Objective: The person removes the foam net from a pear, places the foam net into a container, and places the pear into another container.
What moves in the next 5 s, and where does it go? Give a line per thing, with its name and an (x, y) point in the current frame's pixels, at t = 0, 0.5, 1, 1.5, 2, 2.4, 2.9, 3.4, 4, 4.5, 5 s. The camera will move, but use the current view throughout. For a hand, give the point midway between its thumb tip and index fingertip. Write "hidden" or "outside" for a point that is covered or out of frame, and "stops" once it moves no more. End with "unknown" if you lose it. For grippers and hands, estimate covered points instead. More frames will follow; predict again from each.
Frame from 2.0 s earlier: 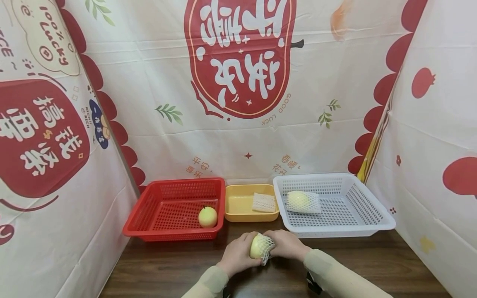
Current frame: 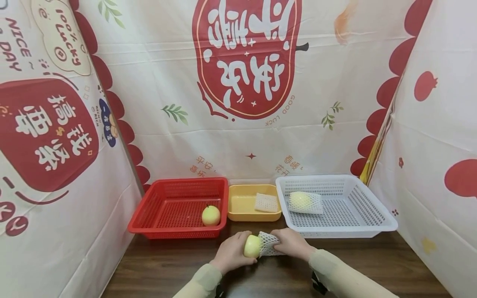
white foam net: (270, 243) (273, 244) (274, 244) (277, 244) (276, 244) (271, 237) (268, 224) (266, 212) (259, 201) (256, 200) (255, 202)
right hand: (280, 242) (284, 243) (286, 243) (289, 245) (290, 245) (286, 239) (283, 225) (282, 213) (275, 202) (267, 200) (266, 203)

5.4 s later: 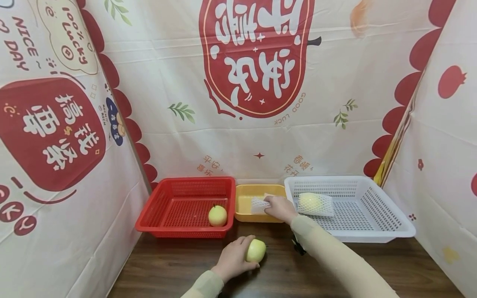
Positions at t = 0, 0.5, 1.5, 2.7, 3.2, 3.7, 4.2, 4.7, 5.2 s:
white foam net: (262, 205) (261, 207) (253, 203) stops
right hand: (272, 206) (272, 209) (266, 202) (268, 198) (264, 202) (265, 215) (267, 219) (268, 212) (274, 201)

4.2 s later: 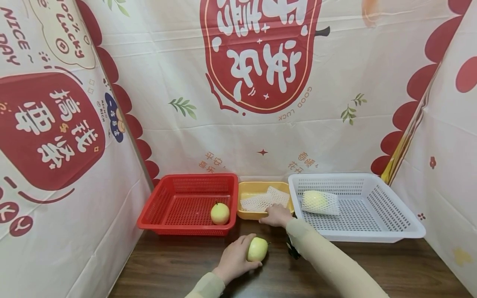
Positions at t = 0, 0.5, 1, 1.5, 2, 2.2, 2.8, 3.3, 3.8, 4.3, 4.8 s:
right hand: (271, 217) (271, 210) (278, 200) (299, 206) (307, 222) (308, 226) (311, 231) stops

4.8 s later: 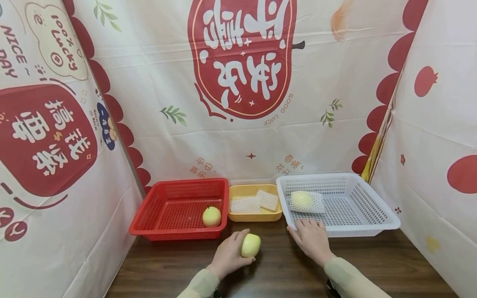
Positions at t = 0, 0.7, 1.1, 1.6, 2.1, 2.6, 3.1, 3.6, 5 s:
yellow pear: (250, 245) (250, 243) (250, 239) (247, 231) (241, 222) (231, 213) (222, 210) (209, 206) (195, 209)
left hand: (260, 243) (259, 241) (259, 236) (256, 229) (250, 221) (241, 213) (231, 209) (218, 204) (204, 208)

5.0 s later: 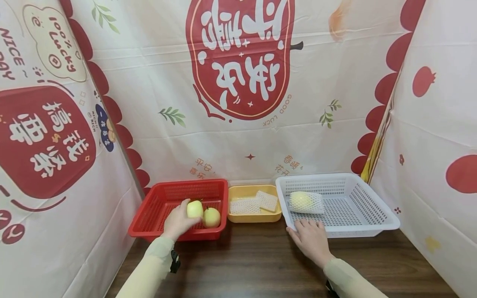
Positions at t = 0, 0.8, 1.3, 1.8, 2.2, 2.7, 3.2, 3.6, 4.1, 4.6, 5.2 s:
yellow pear: (195, 210) (194, 212) (195, 214) (195, 215) (194, 217) (194, 218) stops
left hand: (203, 209) (203, 211) (204, 213) (204, 216) (204, 218) stops

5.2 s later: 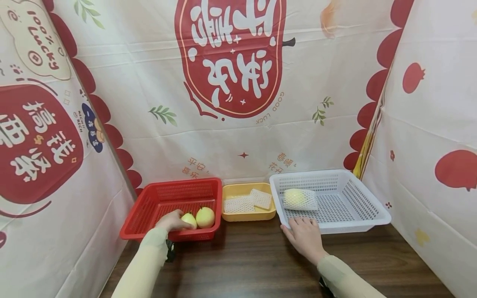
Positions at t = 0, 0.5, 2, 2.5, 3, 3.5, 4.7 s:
left hand: (196, 221) (193, 212) (223, 230) stops
right hand: (293, 226) (293, 226) (293, 226) (292, 225) (297, 214) (297, 193) (299, 199)

